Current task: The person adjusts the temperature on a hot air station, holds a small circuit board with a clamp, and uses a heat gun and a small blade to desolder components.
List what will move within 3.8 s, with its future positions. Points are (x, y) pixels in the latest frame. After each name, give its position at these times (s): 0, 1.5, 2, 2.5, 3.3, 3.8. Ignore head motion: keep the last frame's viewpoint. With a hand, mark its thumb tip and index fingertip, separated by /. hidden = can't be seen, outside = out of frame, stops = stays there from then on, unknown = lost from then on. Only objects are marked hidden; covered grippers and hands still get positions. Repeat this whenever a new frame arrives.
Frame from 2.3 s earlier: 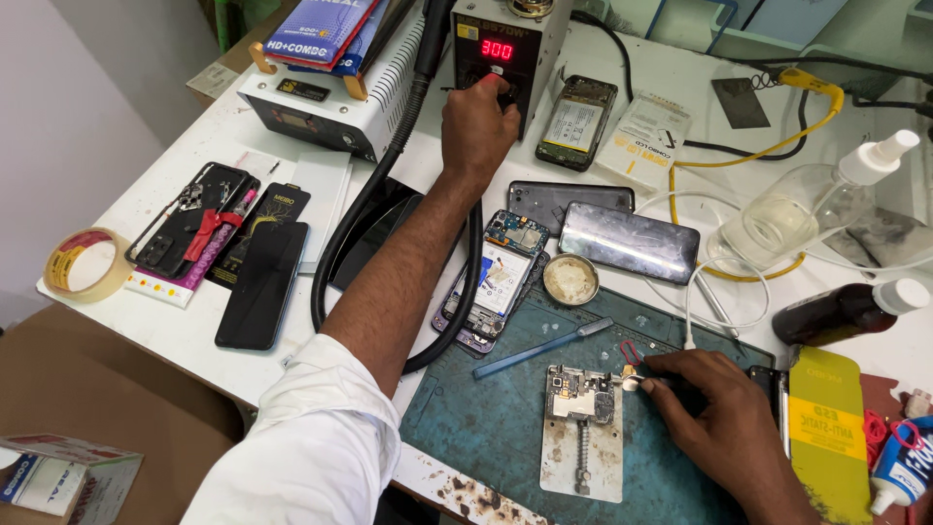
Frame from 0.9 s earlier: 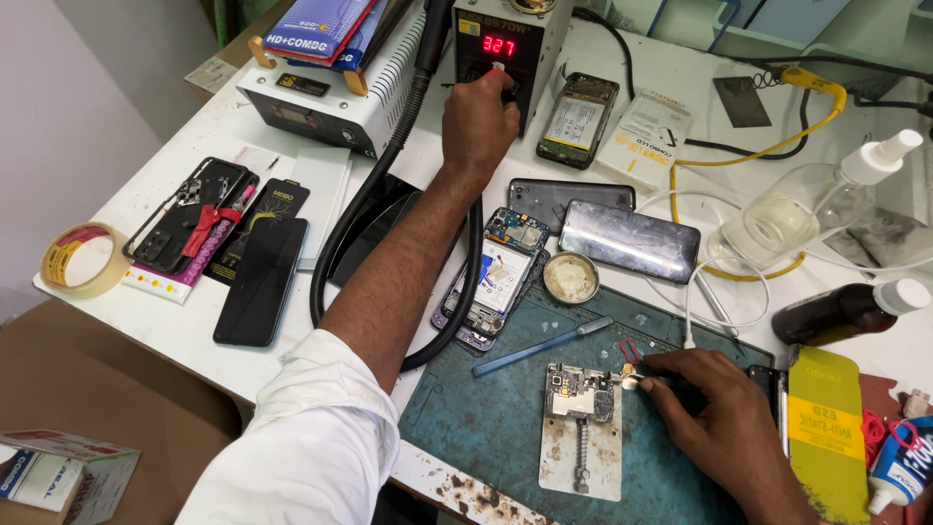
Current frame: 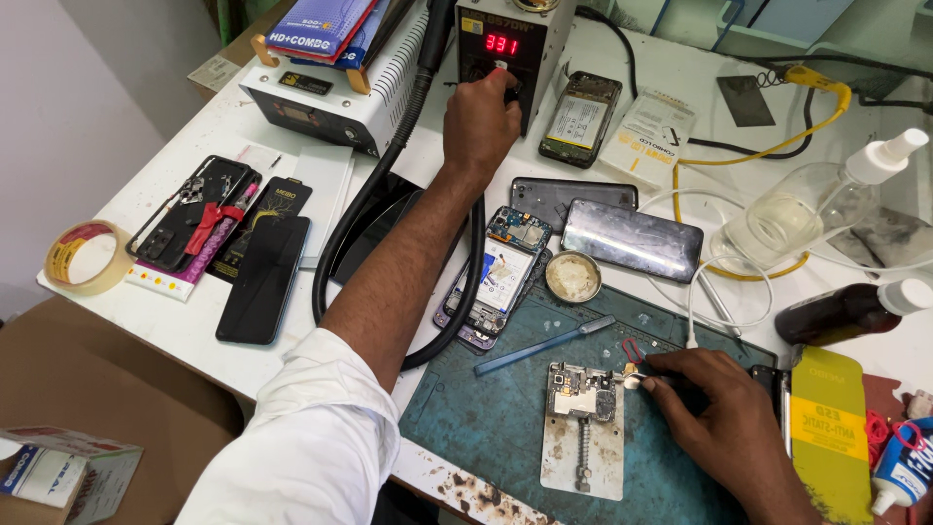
black hot air gun with hose: (436, 32) hidden hidden hidden (333, 311) (346, 289)
right hand: (652, 384)/(652, 364) (685, 378)/(656, 357) (714, 362)/(682, 334) (682, 356)/(675, 338) (855, 361)/(846, 342) (751, 334)/(766, 327)

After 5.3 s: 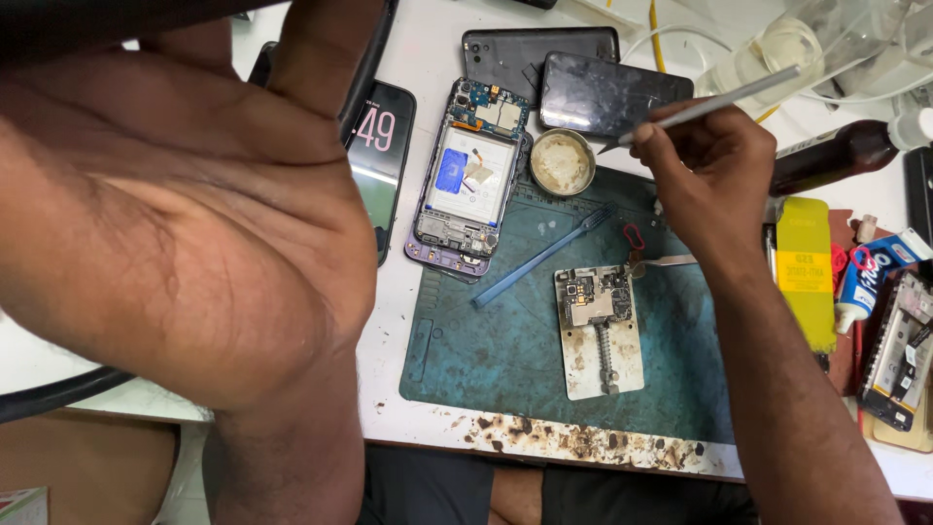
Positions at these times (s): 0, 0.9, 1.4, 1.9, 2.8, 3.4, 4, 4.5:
black hot air gun with hose: (102, 20) (64, 26) (363, 70) (360, 89) (347, 114) (346, 115) (349, 116) (489, 84)
silver precision knife: (703, 108) (666, 90) (665, 87) (740, 259) (704, 285) (704, 284) (702, 279) (700, 275)
left hand: (34, 28)/(96, 14) (57, 35)/(114, 5) (56, 44)/(117, 15) (87, 45)/(148, 20) (114, 55)/(176, 37) (125, 52)/(187, 33) (145, 38)/(206, 19) (204, 20)/(256, 5)
right hand: (646, 128)/(654, 121) (615, 110)/(640, 123) (632, 118)/(655, 134) (705, 257)/(710, 251) (667, 285)/(679, 276) (668, 281)/(679, 276) (661, 277)/(669, 275) (658, 271)/(666, 273)

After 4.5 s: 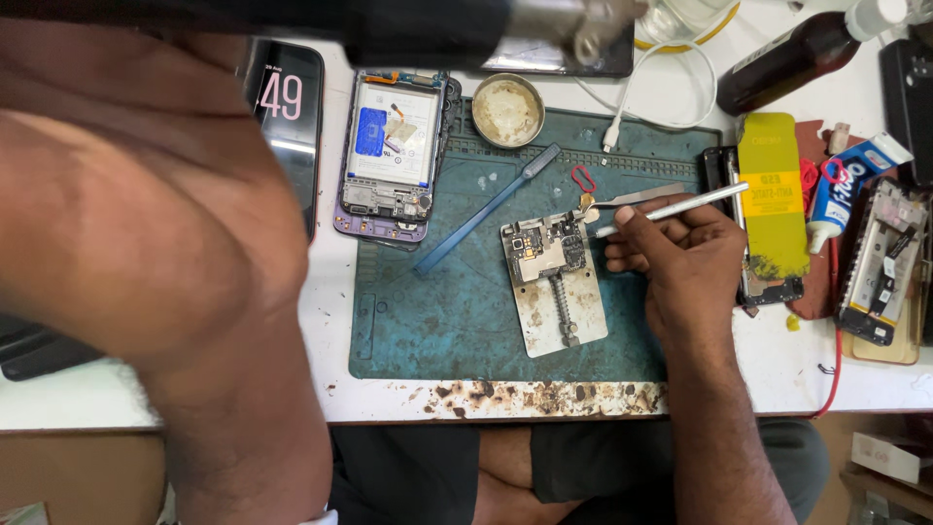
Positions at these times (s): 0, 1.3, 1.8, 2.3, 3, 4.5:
black hot air gun with hose: (394, 26) (610, 66) (655, 105) (670, 114) (649, 113) (665, 129)
silver precision knife: (668, 211) (683, 209) (696, 208) (693, 210) (696, 210) (706, 210)
left hand: outside (669, 104)/(702, 54) (705, 166)/(714, 126) (719, 158)/(732, 91) (689, 166)/(693, 118) (734, 143)/(740, 108)
right hand: (623, 213)/(632, 214) (652, 197)/(642, 210) (648, 204)/(645, 220) (647, 204)/(645, 223) (650, 204)/(648, 218) (659, 203)/(657, 237)

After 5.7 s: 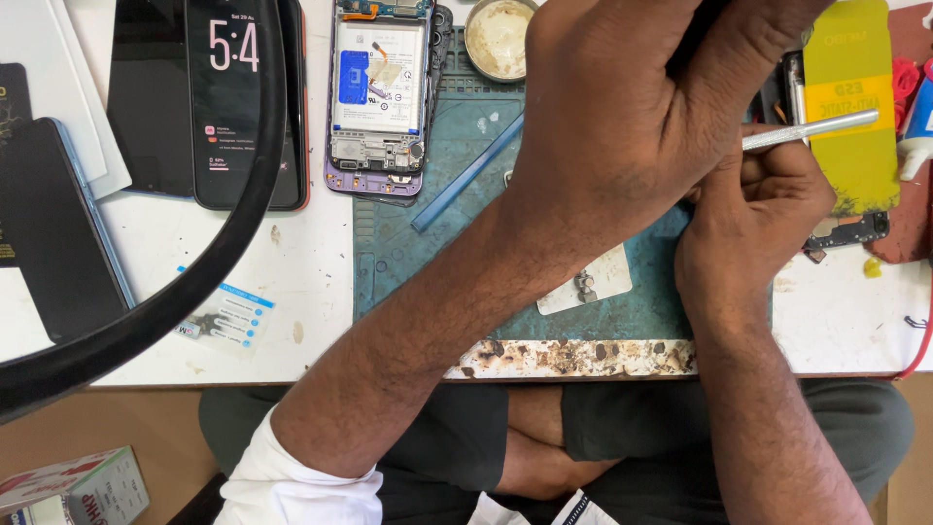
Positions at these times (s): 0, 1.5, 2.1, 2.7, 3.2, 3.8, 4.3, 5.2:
black hot air gun with hose: (698, 35) (711, 34) (710, 39) (713, 41) (714, 41) (729, 36) (231, 152) outside
silver precision knife: (780, 136) (782, 136) (784, 135) (786, 135) (786, 134) (811, 118) (685, 0) outside
left hand: (788, 40)/outside (792, 53)/outside (799, 50)/outside (800, 52)/outside (774, 66)/outside (808, 40)/outside outside outside
right hand: (723, 132)/(711, 151) (723, 132)/(710, 153) (724, 129)/(712, 153) (720, 130)/(711, 159) (718, 133)/(713, 164) (745, 106)/(730, 139) outside outside

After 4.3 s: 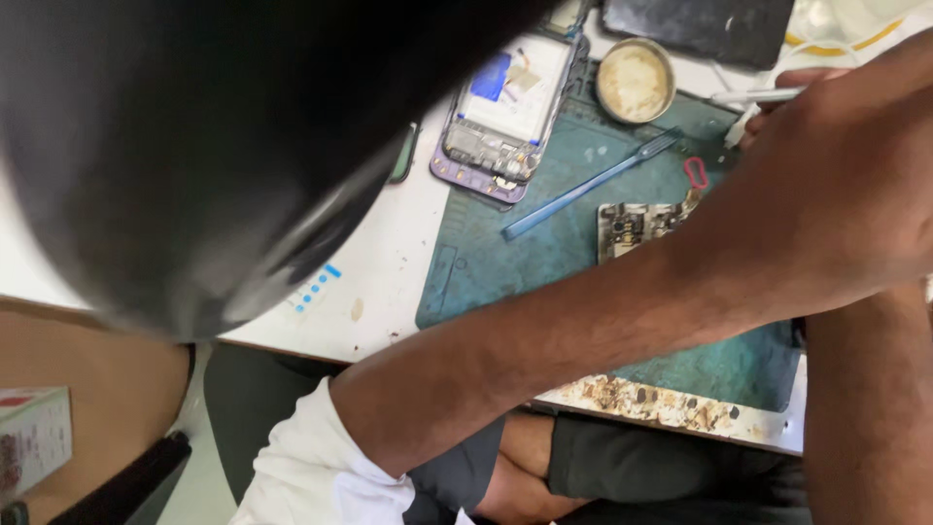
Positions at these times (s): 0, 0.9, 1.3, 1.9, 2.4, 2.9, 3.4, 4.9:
black hot air gun with hose: (292, 102) (672, 18) (674, 28) (665, 27) (677, 23) (431, 59) (897, 61) (350, 163)
silver precision knife: (765, 96) (805, 45) (808, 52) (800, 60) (786, 67) (788, 168) (791, 267) (788, 278)
left hand: (911, 87)/(871, 70) (900, 72)/(838, 64) (915, 78)/(856, 76) (908, 75)/(832, 69) (906, 99)/(833, 77) outside outside (901, 161)/(851, 187)
right hand: (806, 65)/(786, 75) (807, 21)/(800, 40) (807, 29)/(799, 45) (806, 41)/(799, 50) (801, 45)/(794, 48) (882, 103)/(869, 96) (791, 260)/(797, 255) (765, 263)/(770, 265)

